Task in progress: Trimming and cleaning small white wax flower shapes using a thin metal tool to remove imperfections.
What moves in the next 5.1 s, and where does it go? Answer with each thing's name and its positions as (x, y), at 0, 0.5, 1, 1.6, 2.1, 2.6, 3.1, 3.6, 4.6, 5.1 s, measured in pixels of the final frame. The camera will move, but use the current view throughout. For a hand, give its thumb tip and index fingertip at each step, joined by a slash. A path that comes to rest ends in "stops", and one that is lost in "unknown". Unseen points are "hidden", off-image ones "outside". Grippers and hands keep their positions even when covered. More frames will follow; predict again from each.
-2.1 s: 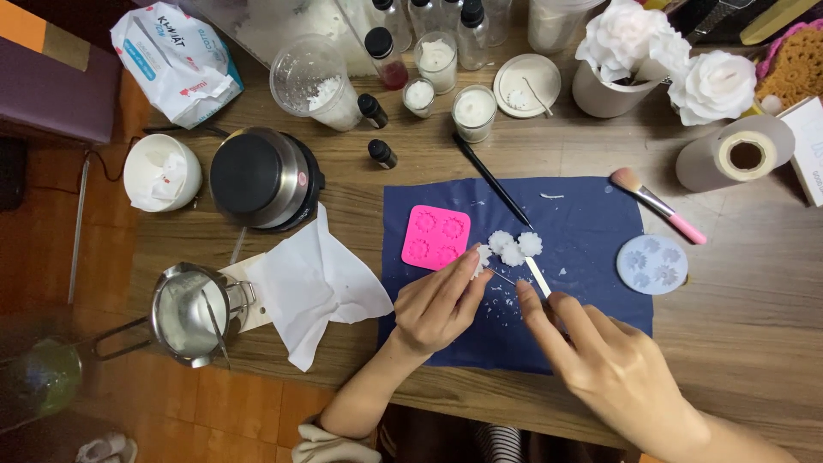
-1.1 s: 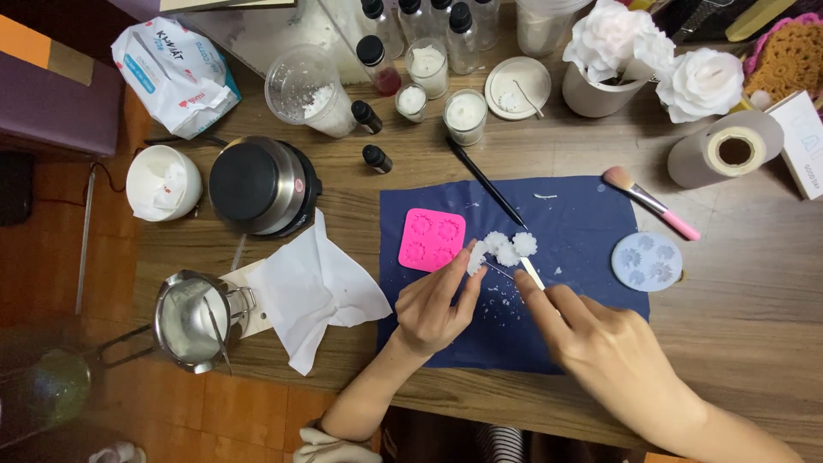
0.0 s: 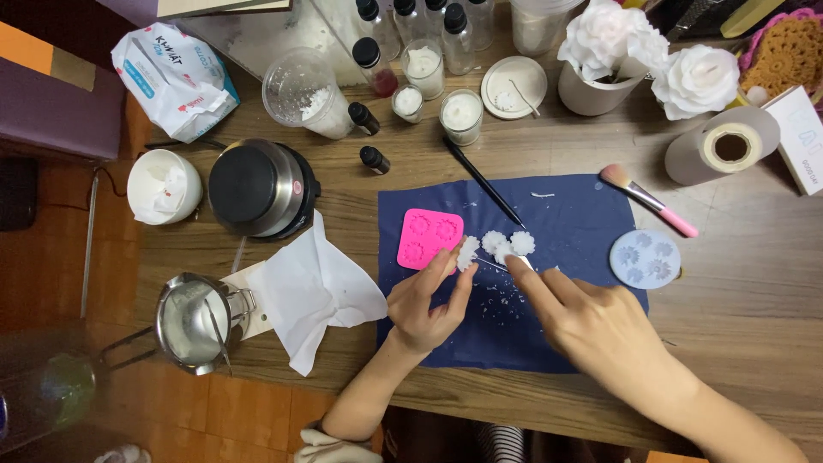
small white wax flower: (467, 252) (465, 251) (468, 252) (470, 255) (471, 254) (467, 250) (462, 249) (465, 264) (449, 274) (450, 270)
thin metal needle tool: (500, 268) (494, 264) (498, 265) (496, 266) (499, 268) (494, 264) (488, 263) (494, 275) (480, 287) (482, 284)
left hand: (472, 264)/(443, 254) (471, 262)/(441, 252) (474, 262)/(446, 254) (475, 261)/(445, 253) (471, 264)/(447, 255) (470, 263)/(430, 244) (466, 262)/(425, 245) (473, 278)/(453, 255) (455, 293)/(447, 276) (455, 286)/(452, 272)
right hand: (556, 291)/(513, 259) (564, 287)/(507, 261) (565, 295)/(510, 261) (567, 297)/(511, 261) (565, 294)/(515, 264) (559, 289)/(507, 260) (536, 283)/(501, 266) (546, 311)/(507, 279) (522, 306)/(499, 285) (523, 300)/(501, 284)

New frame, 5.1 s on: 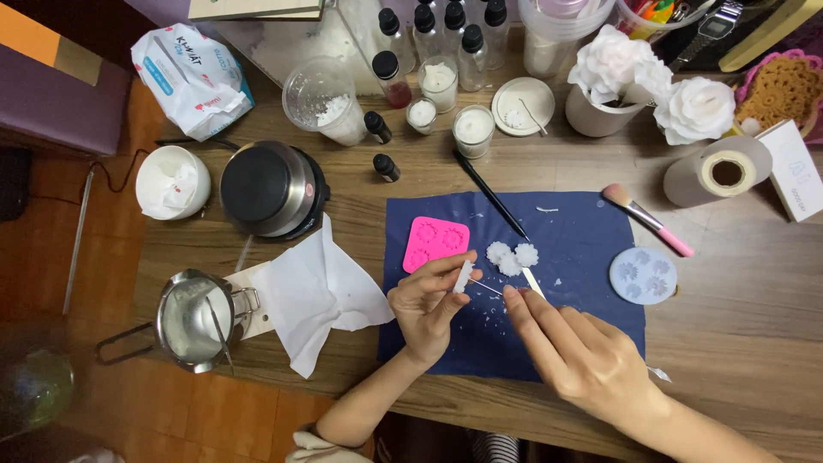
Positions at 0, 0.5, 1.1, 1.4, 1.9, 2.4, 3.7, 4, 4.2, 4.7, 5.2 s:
thin metal needle tool: (495, 291) (500, 292) (506, 294) (507, 290) (499, 288) (502, 294) (498, 281) (507, 282) (501, 278) (508, 282) (513, 285)
left hand: (467, 292)/(464, 278) (475, 293)/(472, 279) (467, 288)/(467, 274) (465, 286)/(465, 270) (459, 286)/(459, 266) (463, 288)/(461, 274) (462, 274)/(462, 259) stops
right hand: (535, 308)/(514, 291) (556, 306)/(516, 291) (534, 304)/(525, 294) (534, 298)/(525, 292) (541, 307)/(515, 288) (544, 319)/(518, 296) (524, 306)/(508, 284) (520, 306)/(516, 283) (537, 297)/(518, 279) (522, 287)/(504, 284) (526, 288)/(513, 290)

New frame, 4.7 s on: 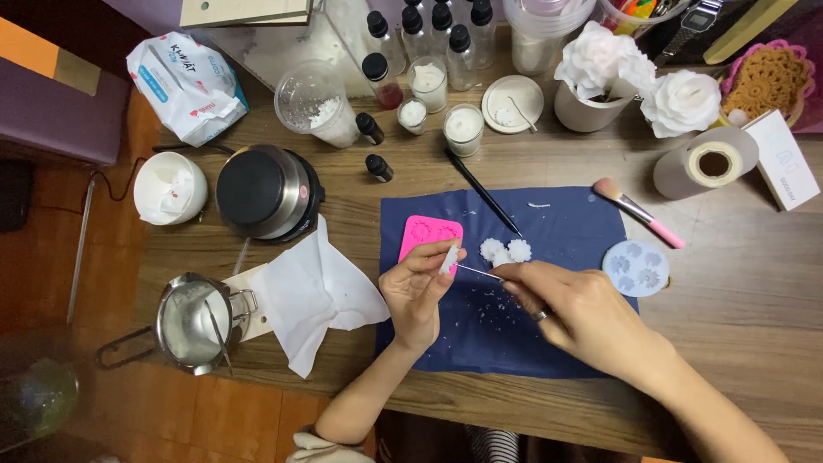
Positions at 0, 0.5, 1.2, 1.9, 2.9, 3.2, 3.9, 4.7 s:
small white wax flower: (449, 260) (449, 260) (448, 269) (475, 286) (473, 284) (477, 292) (476, 297) (478, 300)
thin metal needle tool: (495, 277) (500, 279) (525, 282) (546, 293) (543, 296) (547, 303) (544, 295) (546, 295)
left hand: (453, 273)/(449, 258) (453, 273)/(451, 260) (447, 283)/(446, 252) (472, 302)/(475, 274) (465, 299)/(473, 272) (468, 305)/(478, 278) (468, 312)/(476, 282) (471, 315)/(479, 283)
right hand: (509, 281)/(492, 279) (513, 282)/(500, 284) (518, 286)/(535, 289) (506, 310)/(573, 297) (506, 308)/(576, 308) (505, 319)/(570, 305) (519, 300)/(574, 309) (520, 304)/(582, 311)

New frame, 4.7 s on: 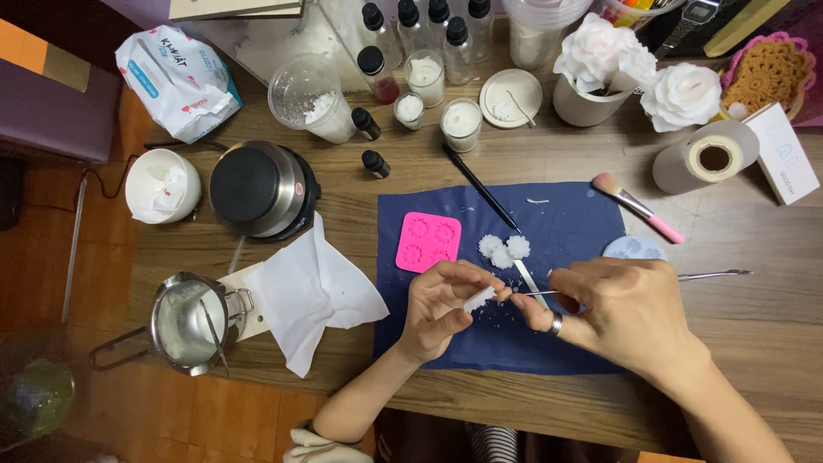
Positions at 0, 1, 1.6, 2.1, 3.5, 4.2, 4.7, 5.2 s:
small white wax flower: (478, 298) (457, 272) (443, 255) (452, 263) (457, 271) (444, 262) stops
thin metal needle tool: (547, 292) (534, 307) (495, 279) (485, 283) (493, 285) (484, 278) (495, 285) (495, 284)
left hand: (471, 314)/(478, 281) (448, 285)/(459, 257) (430, 263)/(445, 252) (442, 275)/(454, 257) (457, 288)/(455, 278) (448, 278)/(441, 265) (455, 284)/(449, 273) (447, 281)/(443, 270)
right hand: (520, 302)/(583, 308) (533, 310)/(572, 316) (562, 293)/(512, 272) (545, 293)/(502, 279) (554, 305)/(503, 278) (521, 297)/(501, 278) (518, 311)/(501, 287) (528, 305)/(512, 282)

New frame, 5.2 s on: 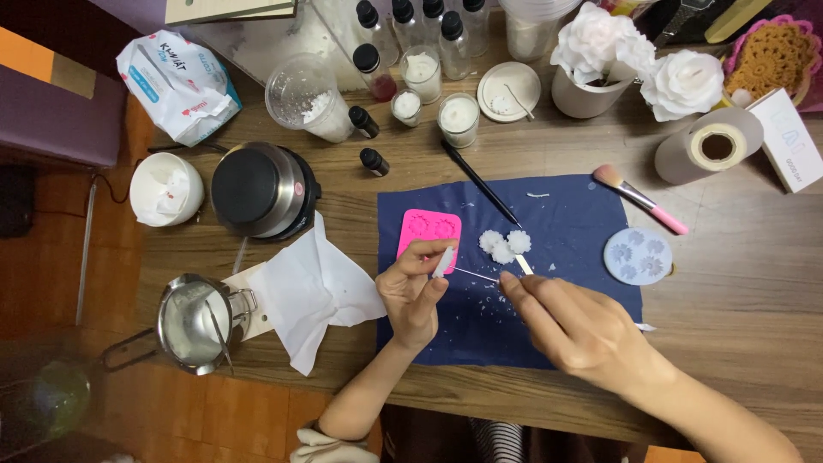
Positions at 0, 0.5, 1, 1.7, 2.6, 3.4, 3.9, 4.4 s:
small white wax flower: (444, 262) (442, 258) (438, 258) (435, 247) (431, 265) (448, 278) stops
thin metal needle tool: (491, 279) (487, 275) (482, 276) (484, 263) (483, 277) (488, 272) stops
left hand: (444, 278)/(441, 267) (449, 272)/(441, 251) (442, 271)/(440, 258) (439, 260)/(437, 236) (441, 277)/(431, 257) (459, 290)/(446, 273) (459, 292)/(449, 274) (461, 294)/(451, 283)
right hand: (525, 300)/(509, 277) (503, 296)/(495, 273) (522, 293)/(497, 272) (526, 283)/(504, 269) (496, 284)/(480, 277) (500, 267)/(483, 273) (492, 276)/(490, 278) (500, 270)/(492, 291)

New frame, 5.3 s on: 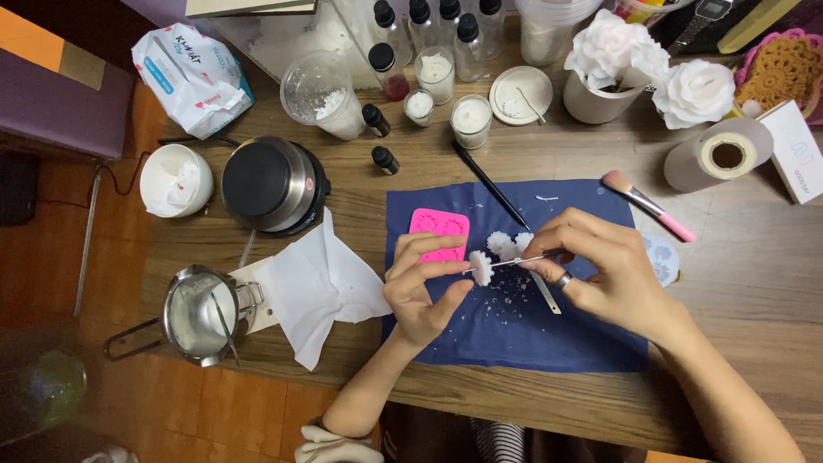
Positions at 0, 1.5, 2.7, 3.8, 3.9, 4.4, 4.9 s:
small white wax flower: (480, 268) (481, 273) (481, 279) (483, 289) stops
thin metal needle tool: (514, 261) (503, 271) (509, 276) (518, 281) stops
left hand: (475, 279)/(470, 267) (475, 276)/(471, 276) (490, 294)/(479, 262) stops
right hand: (523, 261)/(523, 259) (542, 271)/(519, 272) (535, 273)/(528, 268) (544, 288)/(547, 286) (544, 285)/(540, 282) (542, 279)/(554, 282) (540, 290)/(547, 284)

